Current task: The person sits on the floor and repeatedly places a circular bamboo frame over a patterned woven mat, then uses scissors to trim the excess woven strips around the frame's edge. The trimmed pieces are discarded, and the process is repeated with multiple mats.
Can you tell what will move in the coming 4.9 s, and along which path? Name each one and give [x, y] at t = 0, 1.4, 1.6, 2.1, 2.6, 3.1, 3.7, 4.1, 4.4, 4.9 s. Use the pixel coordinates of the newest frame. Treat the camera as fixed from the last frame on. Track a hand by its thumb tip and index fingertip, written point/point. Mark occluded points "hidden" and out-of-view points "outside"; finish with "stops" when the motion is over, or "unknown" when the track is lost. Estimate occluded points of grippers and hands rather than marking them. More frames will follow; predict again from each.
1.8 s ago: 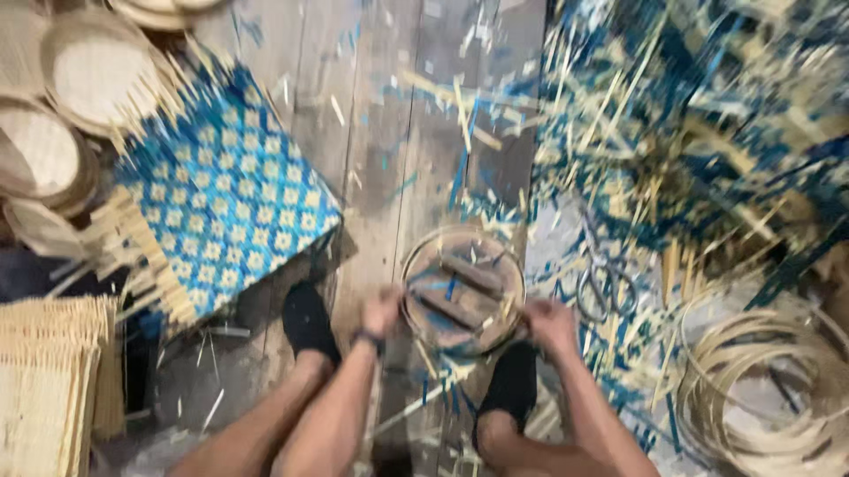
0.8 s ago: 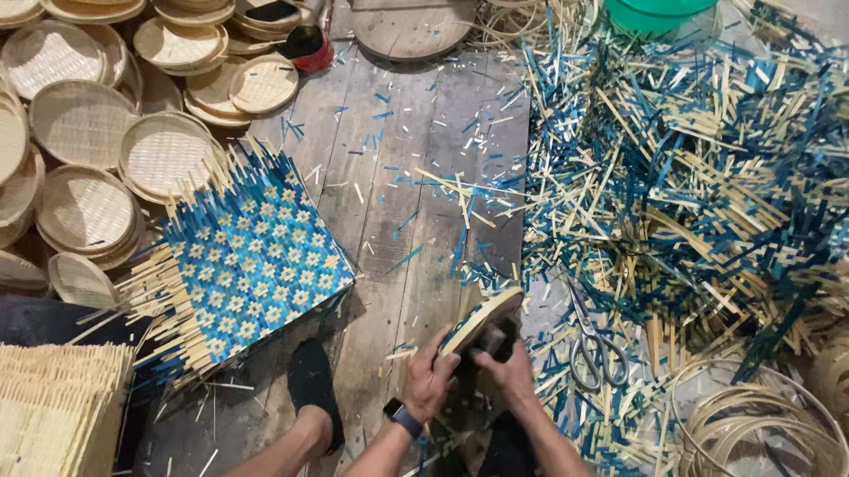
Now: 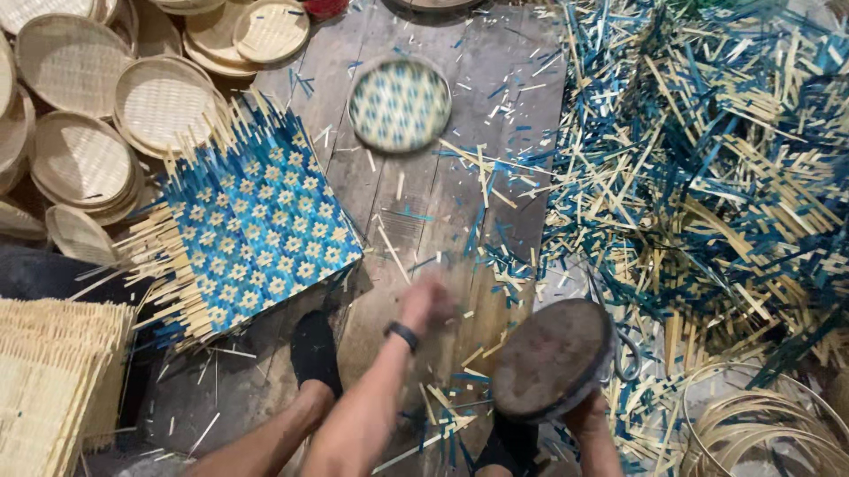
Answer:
blue and cream woven mat: [255, 225] [446, 299] [449, 300] [451, 306] [461, 298] [458, 295] [453, 286] [469, 274] [478, 271] [473, 279]
stack of blue patterned woven mats: [255, 231] [255, 231] [255, 231] [254, 217] [248, 206] [224, 215] [321, 230] stops
thin bamboo hoop: [769, 428] [769, 428] [769, 428] [769, 428] [769, 428] [769, 428] [769, 428] [769, 428] [769, 428] [770, 405]
left hand: [424, 277]/[430, 281] [453, 391]/[456, 367] [382, 299]/[370, 288] [283, 259]/[292, 254] [269, 254]/[252, 267] [289, 273]/[261, 269] [391, 295]/[387, 285] [448, 349]/[480, 303] [455, 357]/[486, 312] [525, 325]/[517, 284]
right hand: [598, 378]/[566, 348] [506, 326]/[510, 315] [501, 325]/[504, 313] [511, 335]/[516, 325] [518, 330]/[522, 318] [517, 327]/[522, 318] [510, 313]/[513, 304] [514, 309]/[520, 302] [632, 357]/[652, 349] [778, 442]/[780, 435]

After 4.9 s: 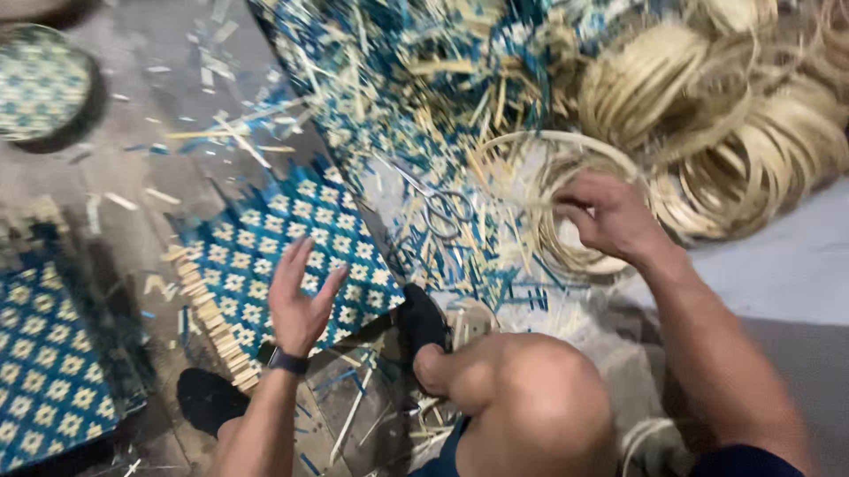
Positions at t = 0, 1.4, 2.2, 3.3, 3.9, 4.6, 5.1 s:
blue and cream woven mat: [289, 265] [289, 265] [289, 265] [289, 265] [289, 265] [289, 265] [261, 263]
thin bamboo hoop: [557, 179] [381, 314] [322, 253] [282, 244] [293, 251] [306, 262] [299, 263]
left hand: [337, 269]/[304, 237] [176, 270]/[236, 329] [170, 265]/[195, 286] [189, 296]/[197, 295] [222, 299]/[214, 297] [238, 311]/[227, 308] [230, 251]/[218, 244]
right hand: [557, 213]/[556, 206] [249, 342]/[257, 323] [353, 176]/[336, 170] [335, 218]/[330, 206] [340, 230]/[336, 219] [350, 236]/[346, 227] [304, 333]/[279, 281]

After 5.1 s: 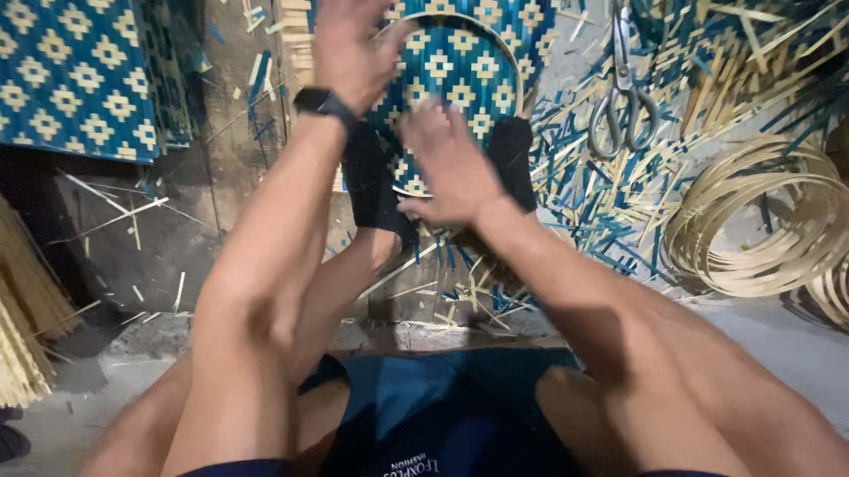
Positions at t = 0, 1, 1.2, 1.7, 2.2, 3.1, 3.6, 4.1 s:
round wooden mold with handles: hidden hidden hidden hidden hidden [510, 66] [435, 115] [418, 123]
blue and cream woven mat: [431, 86] [448, 97] [447, 96] [441, 104] [420, 93] [550, 97] [444, 111] [429, 110]
thin bamboo hoop: [439, 103] [447, 118] [445, 115] [439, 118] [426, 115] [514, 73] [435, 117] [418, 124]
large metal scissors: [622, 95] [622, 95] [622, 95] [622, 95] [622, 95] [622, 95] [594, 118] [578, 181]
left hand: [398, 45]/[387, 27] [435, 6]/[422, 24] [432, 9]/[412, 28] [427, 6]/[407, 17] [357, 51]/[351, 74] [458, 125]/[445, 107] [425, 132]/[366, 120] [470, 147]/[420, 69]
right hand: [420, 189]/[429, 118] [474, 20]/[470, 19] [481, 32]/[496, 25] [483, 17]/[501, 21] [360, 29]/[401, 35] [707, 138]/[698, 141] [578, 160]/[600, 142] [554, 194]/[563, 191]

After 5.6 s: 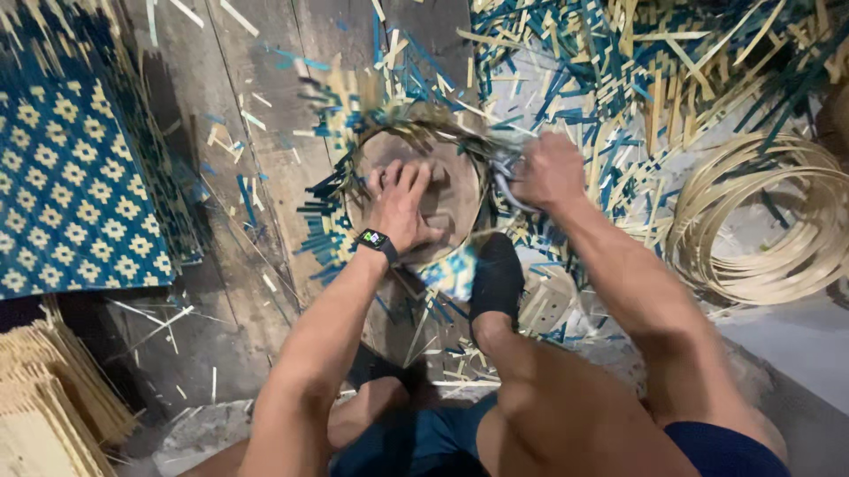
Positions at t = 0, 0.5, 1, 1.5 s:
left hand: [441, 236]/[430, 165] [443, 234]/[419, 166] [449, 194]/[389, 162] [452, 217]/[409, 161]

